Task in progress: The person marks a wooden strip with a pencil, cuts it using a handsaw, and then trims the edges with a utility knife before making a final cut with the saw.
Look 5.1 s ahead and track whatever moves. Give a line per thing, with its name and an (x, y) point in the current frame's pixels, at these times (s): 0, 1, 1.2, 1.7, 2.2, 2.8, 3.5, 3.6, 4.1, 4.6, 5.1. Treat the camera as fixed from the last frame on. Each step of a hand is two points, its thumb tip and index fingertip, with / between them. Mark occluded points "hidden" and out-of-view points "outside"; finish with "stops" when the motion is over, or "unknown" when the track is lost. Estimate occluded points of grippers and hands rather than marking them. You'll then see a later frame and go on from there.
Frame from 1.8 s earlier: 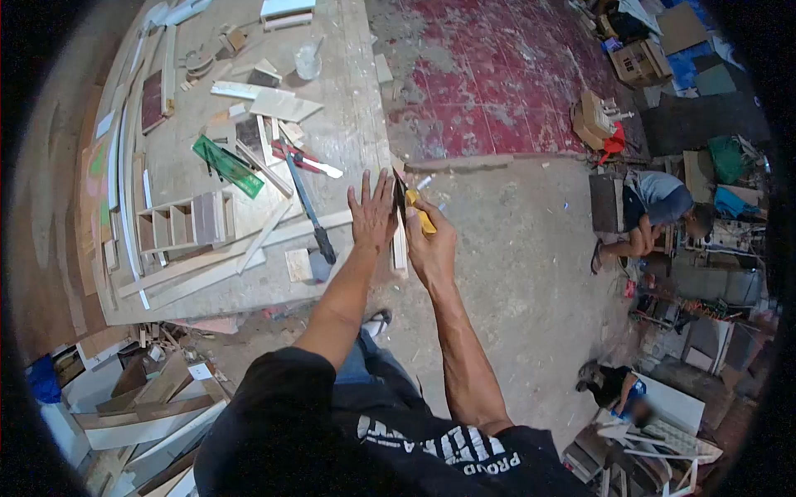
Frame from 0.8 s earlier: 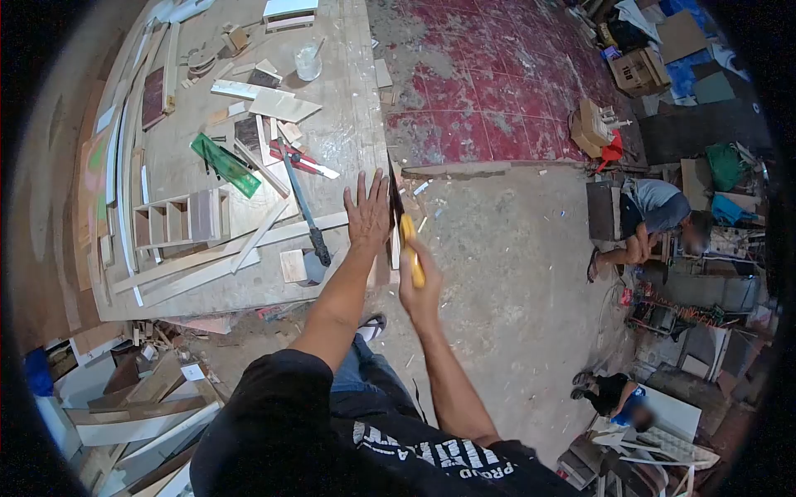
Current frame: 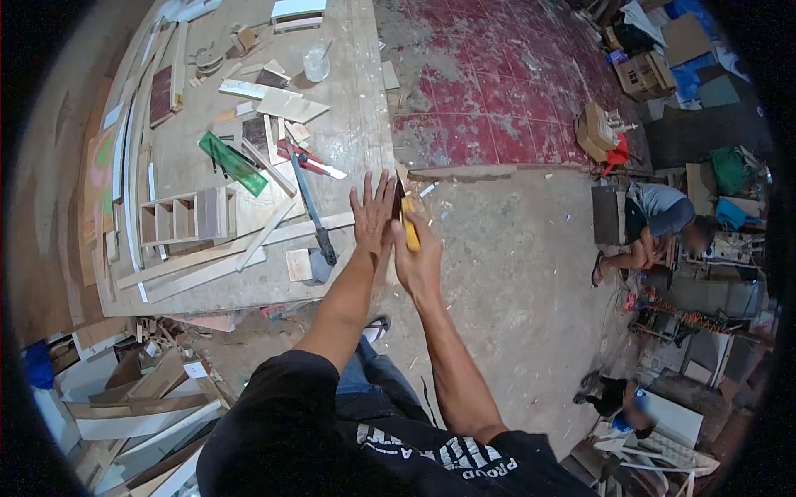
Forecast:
yellow-handled handsaw: (405, 209) (414, 221) (412, 219) (412, 226) (412, 235) (423, 247) (416, 228) (421, 250) (414, 213) (421, 264) (408, 230)
right hand: (397, 224)/(407, 211) (417, 254)/(422, 236) (410, 250)/(414, 233) (410, 261)/(418, 241) (407, 280)/(415, 261) (419, 294)/(437, 266) (411, 273)/(422, 253) (420, 291)/(432, 267) (413, 222)/(416, 211) (419, 309)/(428, 287) (405, 263)/(416, 243)

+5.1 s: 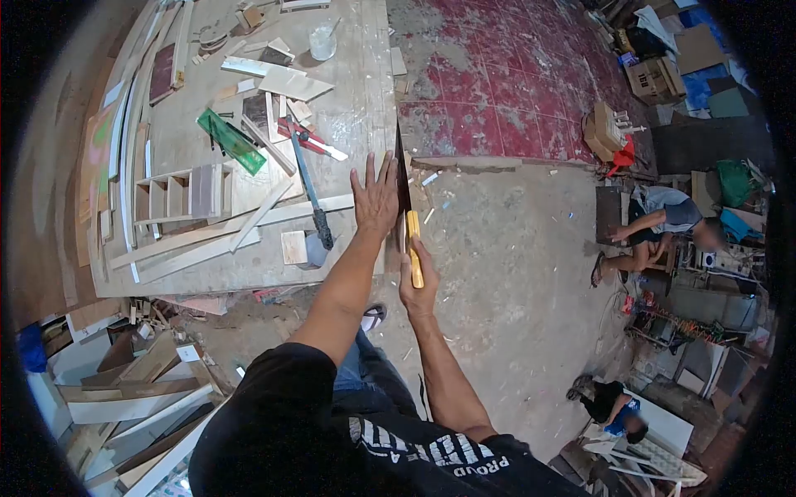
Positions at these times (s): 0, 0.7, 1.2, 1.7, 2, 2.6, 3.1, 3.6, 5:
yellow-handled handsaw: (410, 215) (415, 197) (418, 233) (419, 198) (418, 209) (425, 245) (416, 206) (416, 219) (428, 234)
short white wooden strip: (402, 215) (402, 211) (404, 212) (406, 214) (404, 207) (405, 200) stops
right hand: (405, 249)/(418, 229) (412, 217)/(420, 202) (411, 279)/(424, 255) (421, 218)/(427, 206) (418, 241)/(424, 225) (421, 287)/(430, 264) (414, 235)/(421, 220) (411, 261)/(420, 241) (427, 274)/(436, 250)

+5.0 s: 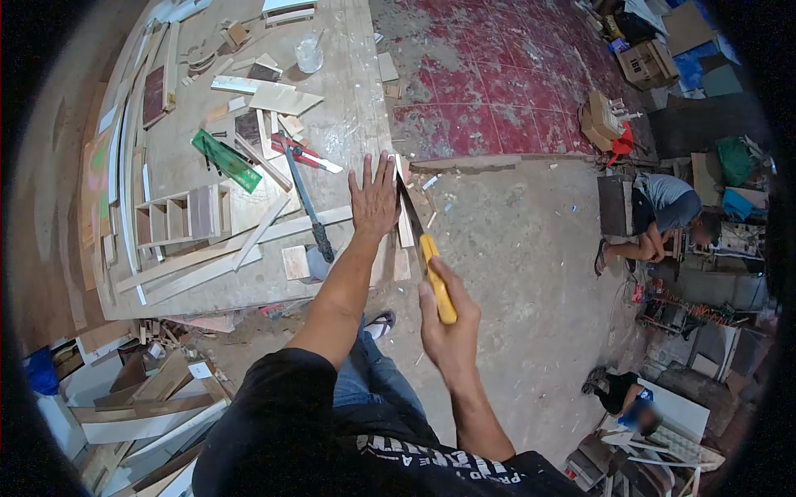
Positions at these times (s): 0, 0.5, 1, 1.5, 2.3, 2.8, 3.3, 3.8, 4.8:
yellow-handled handsaw: (424, 244) (412, 214) (409, 195) (412, 223) (429, 272) (478, 328) (506, 342) (504, 309) (518, 307)
short white wooden strip: (403, 205) (401, 203) (402, 206) (401, 206) (401, 203) (402, 201) (402, 206) (393, 197) (395, 224)
left hand: (396, 197)/(390, 155) (391, 188)/(389, 156) (392, 189)/(388, 153) (387, 188)/(389, 157) (393, 194)/(391, 166) (393, 192)/(391, 166) (389, 199)/(398, 189) (390, 212)/(380, 212) (386, 230)/(374, 224)
right hand: (425, 285)/(433, 259) (413, 254)/(421, 234) (413, 204)/(417, 190) (407, 268)/(419, 243) (425, 330)/(441, 299) (481, 392)/(497, 366) (500, 387)/(513, 368) (502, 356)/(515, 335) (529, 344)/(527, 322)

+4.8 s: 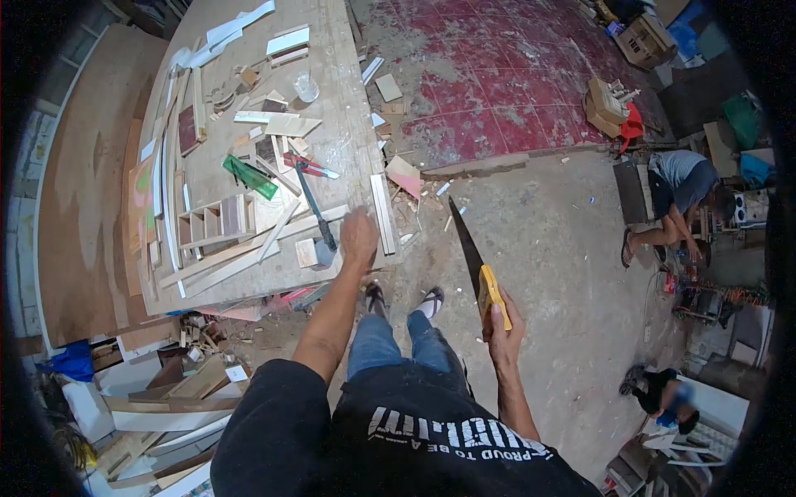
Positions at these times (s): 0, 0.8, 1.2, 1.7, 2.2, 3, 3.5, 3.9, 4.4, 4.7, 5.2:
yellow-handled handsaw: (483, 270) (406, 241) (396, 232) (394, 236) (391, 245) (391, 244) (391, 246) (387, 250) (387, 239) (387, 237) (392, 245)
short white wooden strip: (383, 214) (389, 220) (389, 221) (389, 220) (389, 222) (391, 223) (393, 221) (394, 221) (392, 217) (391, 218) (400, 217)
left hand: (374, 219)/(366, 216) (384, 199)/(379, 179) (382, 196)/(380, 177) (380, 189)/(379, 178) stops
right hand: (495, 304)/(498, 287) (410, 287)/(422, 268) (398, 275)/(410, 256) (394, 282)/(406, 263) (389, 291)/(400, 272) (392, 287)/(401, 269) (391, 293)/(402, 275) (387, 293)/(397, 275) (386, 283)/(397, 264) (388, 281)/(398, 263) (395, 291)/(405, 272)

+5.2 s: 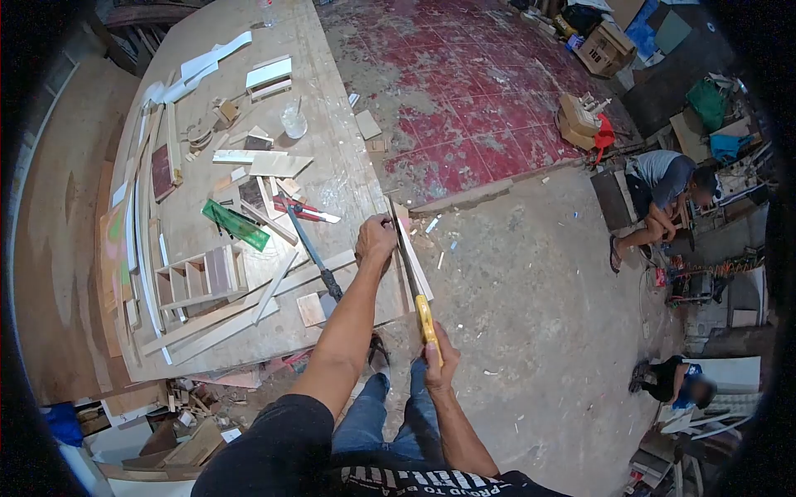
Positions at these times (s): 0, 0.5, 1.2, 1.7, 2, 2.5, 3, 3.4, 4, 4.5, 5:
yellow-handled handsaw: (418, 292) (429, 308) (419, 280) (416, 284) (420, 284) (425, 296) (415, 297) (417, 289) (410, 285) (406, 289) (406, 291)
short white wooden strip: (413, 260) (404, 262) (405, 267) stops
right hand: (430, 341)/(435, 319) (439, 353)/(445, 334) (430, 327)/(435, 306) (427, 331)/(432, 309) (430, 330)/(434, 309) (430, 343)/(436, 324) (419, 346)/(427, 324) (424, 339)/(431, 316) (416, 333)/(423, 311) (409, 336)/(419, 312) (405, 338)/(419, 311)

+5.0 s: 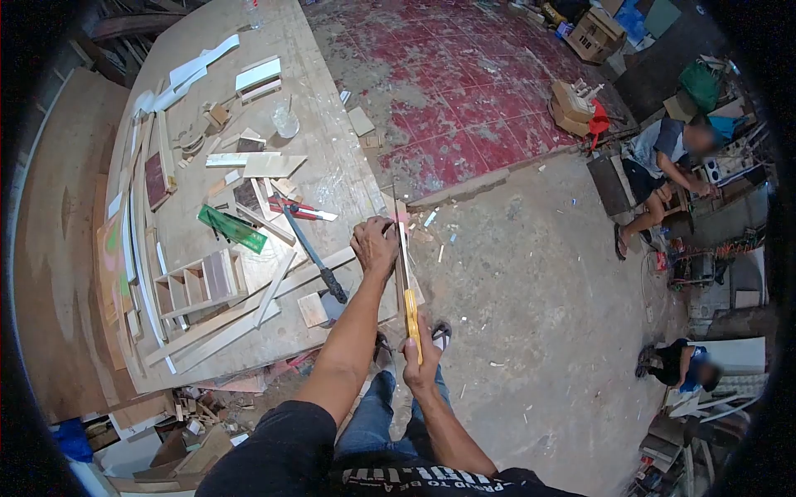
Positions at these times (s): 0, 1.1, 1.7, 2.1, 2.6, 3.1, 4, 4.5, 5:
yellow-handled handsaw: (408, 286) (427, 309) (417, 313) (415, 290) (405, 292) (403, 291) (401, 275) (399, 304) (402, 264)
right hand: (409, 334)/(422, 306) (436, 359)/(441, 337) (418, 366)/(428, 341) (417, 343)/(427, 318) (405, 342)/(417, 318) (404, 342)/(415, 318) (401, 328)/(413, 305) (398, 355)/(412, 330) (401, 314)/(414, 292)

